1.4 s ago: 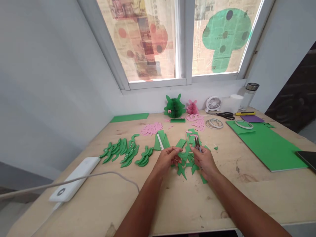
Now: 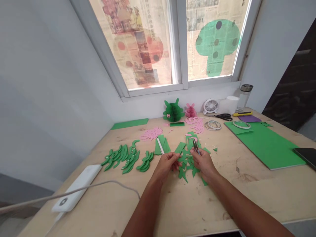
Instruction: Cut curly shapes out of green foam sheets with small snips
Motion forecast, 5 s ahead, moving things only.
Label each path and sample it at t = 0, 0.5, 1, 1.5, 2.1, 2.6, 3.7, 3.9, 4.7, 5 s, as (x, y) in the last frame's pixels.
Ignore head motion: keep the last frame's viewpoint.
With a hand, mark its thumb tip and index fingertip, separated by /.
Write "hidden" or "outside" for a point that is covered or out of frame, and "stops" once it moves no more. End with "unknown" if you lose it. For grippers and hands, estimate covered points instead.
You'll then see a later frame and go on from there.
small dark snips: (196, 146) (195, 147) (198, 145) (200, 144) (197, 145) (198, 145) (197, 145) (197, 145) (191, 153) (192, 153)
green foam strip with traced curls: (180, 148) (180, 148) (180, 148) (180, 148) (180, 148) (184, 149) (193, 151) (191, 149) (164, 137) (167, 135)
curly green foam cutout: (183, 157) (182, 158) (169, 147) (164, 162) hidden hidden (161, 161) stops
left hand: (181, 154)/(181, 159) (181, 154)/(179, 159) (172, 153)/(168, 156) (161, 157)/(159, 161) (176, 154)/(174, 152) (176, 153)/(175, 150) (188, 150)/(186, 153) (189, 152)/(186, 155) (180, 146)/(179, 149) (184, 143)/(183, 146)

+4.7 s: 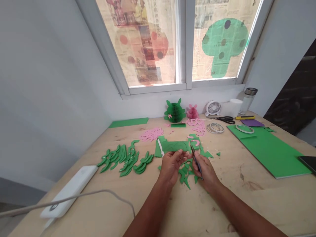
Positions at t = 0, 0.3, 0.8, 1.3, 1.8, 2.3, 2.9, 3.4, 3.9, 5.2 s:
left hand: (184, 151)/(182, 153) (189, 148)/(186, 150) (189, 149)/(188, 151) (191, 151)/(189, 153) (191, 150)/(190, 152) (192, 151)/(190, 152) (191, 151)/(190, 151) (192, 151)/(190, 152) (192, 151)/(190, 152) (190, 150)/(187, 154)
right hand: (195, 152)/(193, 163) (196, 151)/(194, 162) (196, 151)/(195, 165) (195, 152)/(195, 166) (195, 152)/(195, 167) (195, 152)/(196, 167) (196, 151)/(197, 168) (196, 151)/(197, 168) (196, 151)/(197, 168) (194, 152)/(193, 164)

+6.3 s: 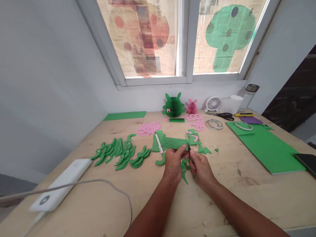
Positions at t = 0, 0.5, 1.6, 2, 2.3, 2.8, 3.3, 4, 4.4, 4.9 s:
left hand: (188, 145)/(184, 154) (189, 147)/(185, 154) (188, 146)/(185, 152) (188, 146)/(184, 152) (186, 145)/(184, 147) (187, 147)/(184, 150) stops

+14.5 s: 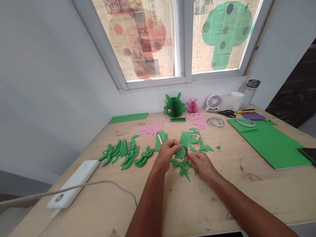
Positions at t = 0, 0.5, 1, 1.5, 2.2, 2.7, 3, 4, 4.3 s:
left hand: (183, 146)/(179, 149) (182, 146)/(178, 149) (182, 146)/(178, 149) (182, 146)/(178, 149) (183, 144)/(178, 148) (187, 147)/(184, 150) (189, 149)/(187, 152) (190, 148)/(186, 156) (190, 148)/(186, 155)
right hand: (187, 150)/(187, 162) (188, 150)/(187, 162) (187, 150)/(187, 162) (187, 150)/(187, 162) (189, 149)/(187, 160) (192, 148)/(196, 161) (192, 148)/(195, 160) (192, 148)/(194, 160) (191, 148)/(189, 159)

